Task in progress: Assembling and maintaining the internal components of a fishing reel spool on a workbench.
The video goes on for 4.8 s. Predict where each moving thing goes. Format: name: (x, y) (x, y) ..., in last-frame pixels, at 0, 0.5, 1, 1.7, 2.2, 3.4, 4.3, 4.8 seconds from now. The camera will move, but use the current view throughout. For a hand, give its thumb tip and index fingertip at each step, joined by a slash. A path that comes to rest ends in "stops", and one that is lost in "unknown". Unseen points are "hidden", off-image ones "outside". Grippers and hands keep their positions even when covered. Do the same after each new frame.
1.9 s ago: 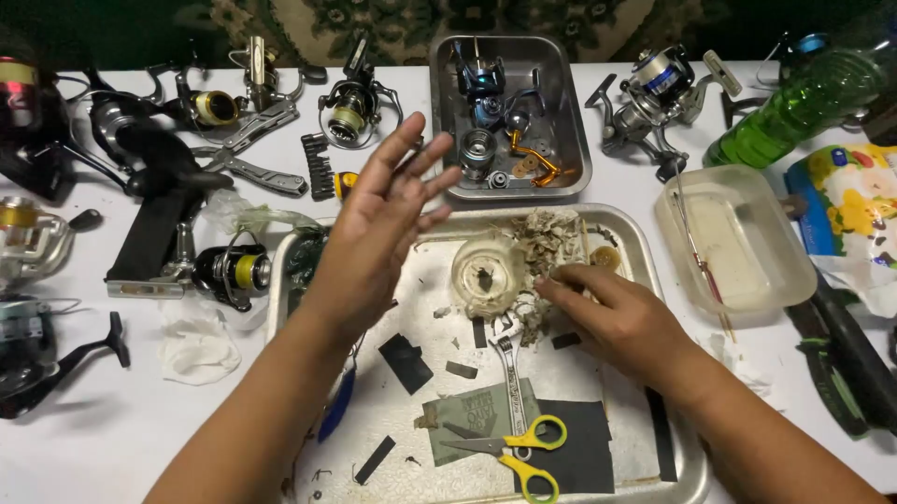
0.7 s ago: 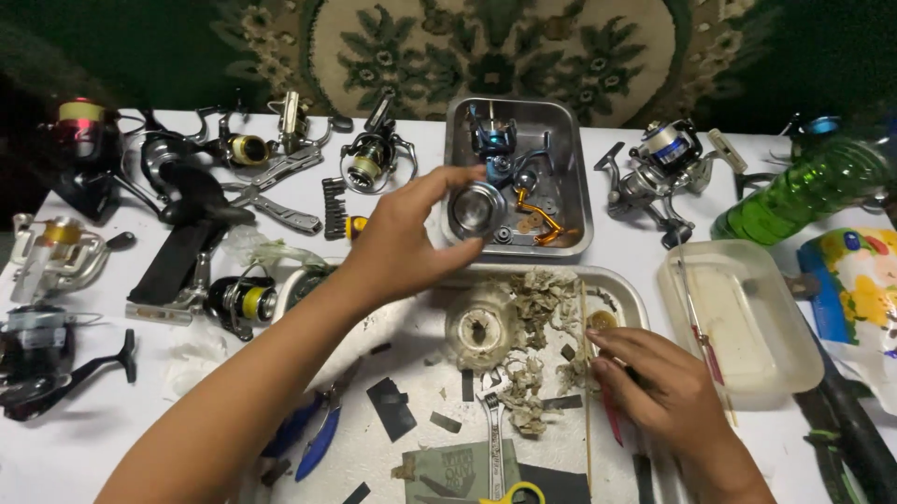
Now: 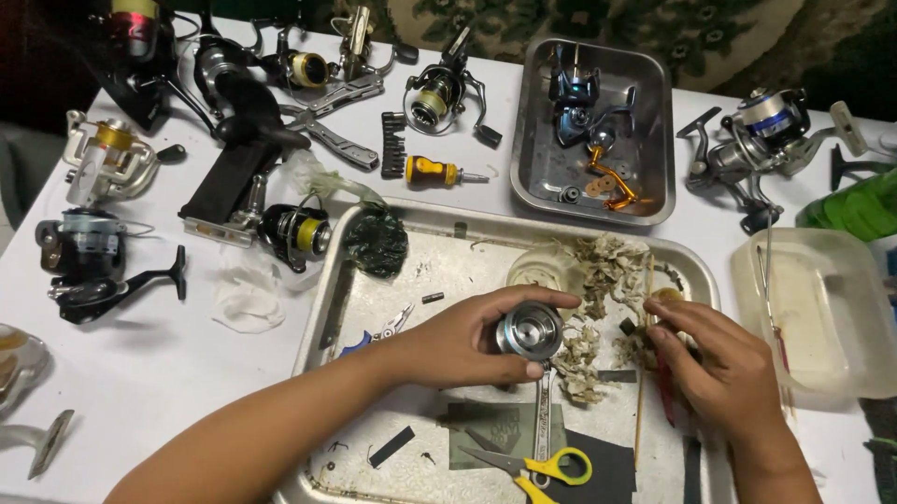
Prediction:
metal fishing reel spool: (531, 332) (526, 328) (505, 287) (488, 267) (496, 290) (478, 268) (458, 234) (443, 229)
crumpled dirty tissue wad: (611, 269) (611, 269) (611, 269) (619, 270) (634, 286) (610, 262) stops
left hand: (539, 373)/(576, 300) (541, 369)/(560, 304) (514, 324)/(516, 264) (508, 302)/(503, 235) (520, 329)/(521, 254) (507, 297)/(503, 232) (477, 253)/(462, 194) (463, 238)/(448, 182)
right hand: (654, 331)/(648, 311) (650, 336)/(646, 312) (753, 315)/(755, 281) (655, 248)/(653, 238) (676, 261)/(672, 243) (589, 415)/(588, 405) (643, 350)/(635, 337) (562, 326)/(558, 314)

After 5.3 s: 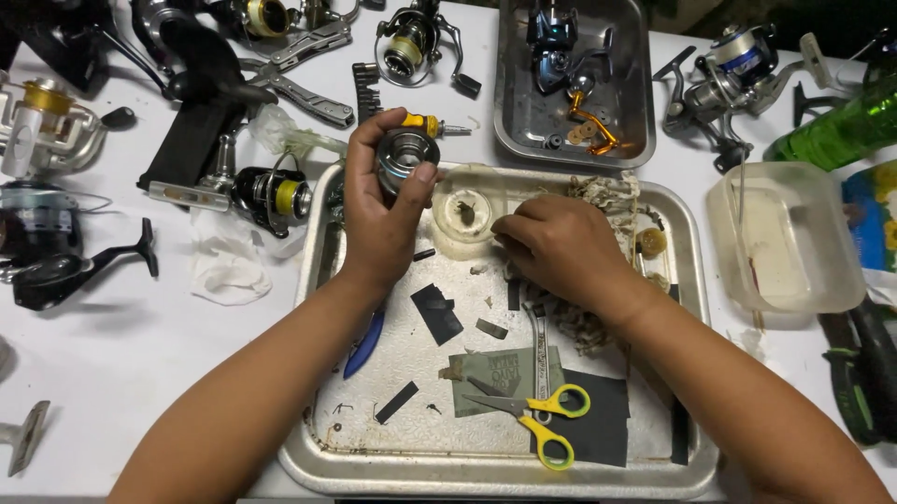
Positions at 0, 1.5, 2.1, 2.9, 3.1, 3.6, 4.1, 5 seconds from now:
metal fishing reel spool: (406, 157) (421, 166) (440, 178) (546, 200) (540, 208) (542, 224) (530, 226) (530, 224)
small translucent plastic cup: (465, 213) (539, 105) stops
small tissue scrap: hidden (514, 273) (572, 234) (602, 196) (611, 207) (575, 223) (557, 225) hidden
left hand: (424, 169)/(399, 117) (444, 177)/(420, 125) (469, 196)/(447, 133) (572, 242)/(575, 159) (561, 246)/(567, 168) (564, 261)/(575, 183) (560, 263)/(564, 184) (554, 258)/(564, 188)
right hand: (510, 239)/(504, 232) (533, 282)/(535, 268) (587, 243)/(583, 222) (624, 201)/(613, 189) (621, 209)/(603, 194) (578, 230)/(577, 219) (573, 241)/(558, 235) (564, 260)/(540, 245)

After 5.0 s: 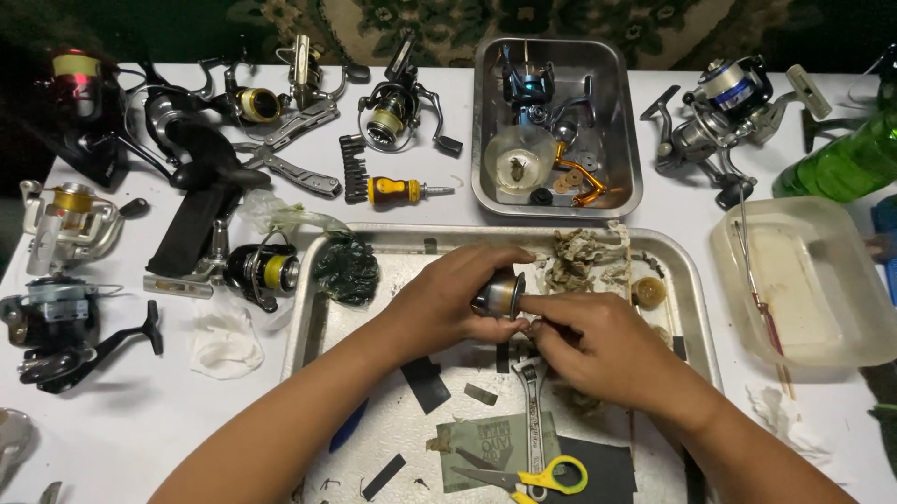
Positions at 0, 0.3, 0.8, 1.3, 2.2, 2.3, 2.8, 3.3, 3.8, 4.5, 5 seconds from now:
metal fishing reel spool: (499, 293) (498, 288) (498, 306) (508, 303) (497, 297) (494, 298) (496, 307) (498, 316) (523, 277) (539, 311) (532, 329)
small tissue scrap: hidden hidden (529, 301) (533, 300) (539, 298) (547, 291) (562, 289) hidden hidden hidden hidden
left hand: (527, 326)/(530, 255) (523, 324)/(528, 247) (511, 348)/(524, 252) (522, 344)/(536, 269) (516, 338)/(521, 232) (511, 338)/(519, 233) (513, 356)/(526, 251) (512, 359)/(532, 259) (515, 327)/(503, 219) (535, 335)/(530, 263) (528, 351)/(537, 280)
right hand: (539, 326)/(515, 311) (540, 315)/(518, 302) (552, 301)/(539, 299) (533, 330)/(512, 326) (547, 296)/(537, 295) (558, 291)/(550, 292) (576, 287)/(571, 287) (516, 350)/(504, 302) (546, 309)/(543, 250) (545, 326)/(533, 265) (535, 349)/(521, 289)

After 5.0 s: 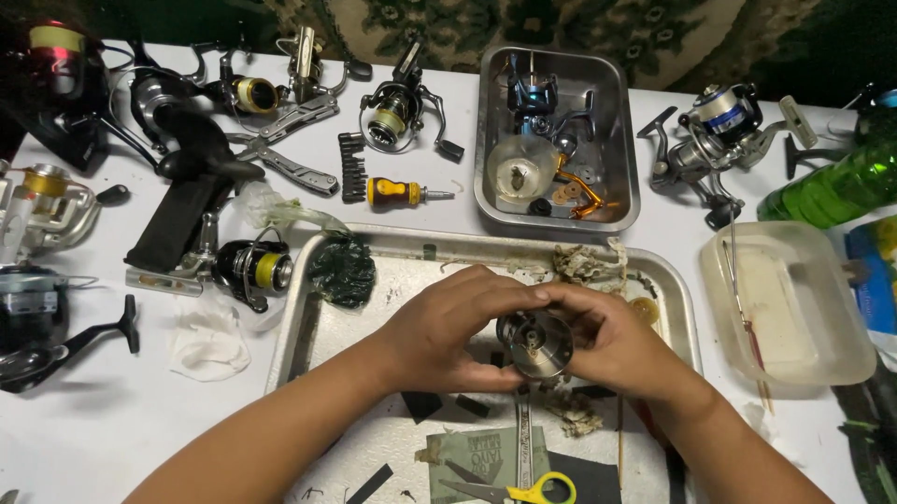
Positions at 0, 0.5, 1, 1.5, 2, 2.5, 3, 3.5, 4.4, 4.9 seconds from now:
metal fishing reel spool: (535, 342) (527, 354) (525, 355) (508, 336) (475, 293) (489, 315) (498, 335) (499, 343) (503, 349) (504, 365)
small tissue scrap: hidden hidden hidden hidden (533, 334) (550, 311) (496, 338) (495, 347) (499, 348) (505, 370)
left hand: (533, 364)/(549, 294) (531, 388)/(548, 308) (530, 390)/(548, 311) (542, 378)/(551, 294) (484, 329)/(510, 280) (494, 355)/(520, 300) (500, 363)/(528, 323) (505, 373)/(529, 333) (515, 383)/(536, 340) (511, 394)/(513, 363)
right hand: (535, 360)/(522, 299) (529, 379)/(508, 324) (529, 376)/(507, 328) (531, 351)/(512, 304) (548, 346)/(546, 322) (566, 315)/(563, 306) (522, 336)/(507, 332) (519, 372)/(499, 350) (519, 366)/(504, 350) (518, 381)/(509, 367)

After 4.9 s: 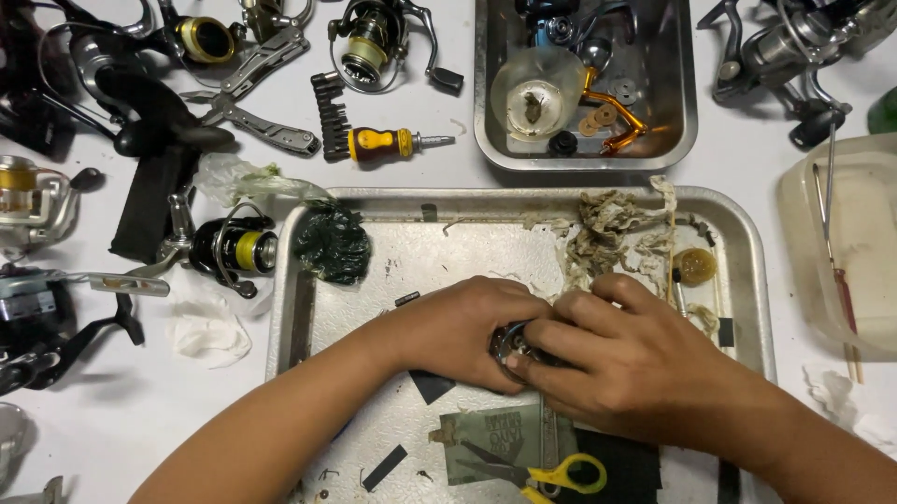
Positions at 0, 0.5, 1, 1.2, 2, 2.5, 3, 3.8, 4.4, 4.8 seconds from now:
metal fishing reel spool: (516, 346) (514, 344) (515, 324) (508, 312) (519, 311) (521, 306) (529, 308) (526, 304) (527, 307) (541, 321)
small tissue scrap: (513, 358) (520, 354) (523, 324) (519, 310) (514, 320) (549, 305) hidden hidden (535, 314) (537, 315)
left hand: (525, 378)/(527, 345) (533, 378)/(548, 338) (539, 355)/(552, 304) (529, 341)/(547, 291) (514, 323)/(540, 288) (533, 327)/(549, 280) (531, 310)/(545, 272) (545, 306)/(551, 268) (550, 312)/(558, 271) (571, 345)/(573, 285)
right hand: (530, 370)/(518, 356) (532, 363)/(532, 353) (545, 332)/(534, 327) (541, 326)/(531, 314) (544, 347)/(524, 324) (548, 318)/(568, 318) (544, 361)/(528, 309) (551, 338)/(542, 301) (552, 339)/(540, 319) (588, 316)/(585, 336)

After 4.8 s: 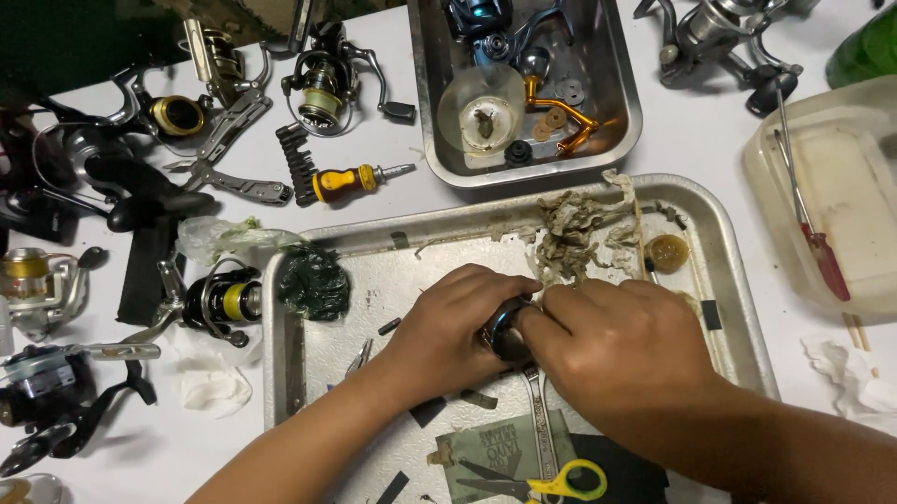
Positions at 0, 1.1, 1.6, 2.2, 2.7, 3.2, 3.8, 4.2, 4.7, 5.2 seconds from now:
metal fishing reel spool: (507, 329) (490, 324) (495, 317) (488, 309) (496, 311) (493, 309) (499, 319) (500, 323) (502, 325) (498, 319)
small tissue scrap: (501, 323) (501, 326) (484, 328) (476, 318) (482, 321) (483, 309) hidden hidden hidden (503, 311)
left hand: (541, 348)/(533, 289) (520, 328)/(518, 282) (498, 307)/(514, 273) (512, 304)/(508, 262) (503, 312)/(518, 269) (516, 321)/(515, 272) (523, 332)/(528, 286) (514, 327)/(530, 290) (516, 330)/(531, 292) (522, 327)/(527, 282)
right hand: (552, 317)/(551, 338) (523, 353)/(516, 338) (521, 386)/(481, 340) (534, 379)/(473, 327) (529, 386)/(470, 328) (524, 358)/(475, 314) (533, 349)/(500, 321) (532, 353)/(492, 340) (516, 345)/(529, 356) (516, 323)/(521, 332)

